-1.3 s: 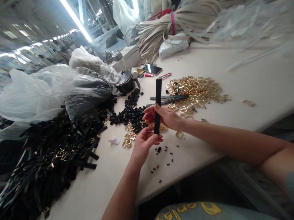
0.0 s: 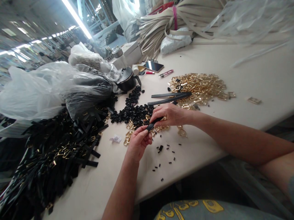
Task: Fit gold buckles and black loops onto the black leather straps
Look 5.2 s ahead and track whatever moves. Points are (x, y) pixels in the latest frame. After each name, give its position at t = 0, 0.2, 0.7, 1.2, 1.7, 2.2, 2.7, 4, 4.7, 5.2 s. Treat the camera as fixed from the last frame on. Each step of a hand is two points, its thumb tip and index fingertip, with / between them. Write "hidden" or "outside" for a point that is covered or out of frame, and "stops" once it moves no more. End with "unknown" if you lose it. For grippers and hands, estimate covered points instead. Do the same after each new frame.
black leather strap: (154, 123) (151, 124) (153, 122) (151, 124) (154, 124) (157, 129) (158, 129) (163, 129) stops
left hand: (148, 130)/(149, 127) (143, 126)/(148, 128) (143, 126)/(146, 129) (136, 124)/(146, 129) (144, 128)/(148, 133) (159, 139)/(162, 141) (162, 141)/(165, 143) (170, 142)/(180, 145) (170, 140)/(179, 143) (168, 139)/(178, 142)
right hand: (154, 126)/(152, 124) (153, 121)/(158, 123) (154, 126)/(152, 123) (153, 127)/(152, 123) (154, 127)/(151, 125) (159, 130)/(154, 131) (160, 131)/(154, 130) (155, 119)/(150, 121) stops

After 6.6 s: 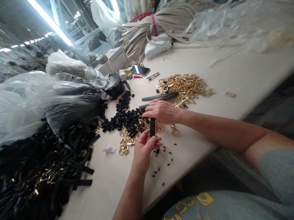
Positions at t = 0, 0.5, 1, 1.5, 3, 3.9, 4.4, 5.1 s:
black leather strap: (153, 126) (149, 128) (146, 130) (143, 131) (145, 128) (150, 131) (141, 128) (143, 129)

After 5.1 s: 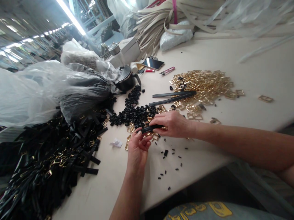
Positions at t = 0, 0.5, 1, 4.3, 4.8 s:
left hand: (141, 131)/(140, 129) (141, 130)/(140, 127) (142, 128)/(144, 133) (149, 136)/(152, 133) (153, 135)/(153, 133)
right hand: (155, 128)/(151, 126) (155, 127)/(151, 125) (154, 132)/(154, 127) (155, 135)/(154, 130) (155, 133)/(157, 132)

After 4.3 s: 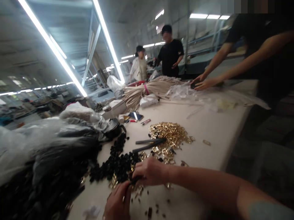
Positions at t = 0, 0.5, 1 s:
black leather strap: (135, 180) (136, 182) (136, 163)
left hand: (130, 188)/(133, 184) (133, 186)/(135, 184) (98, 187)/(98, 187)
right hand: (136, 186)/(135, 180) (135, 182)/(138, 182) (137, 163)/(139, 163)

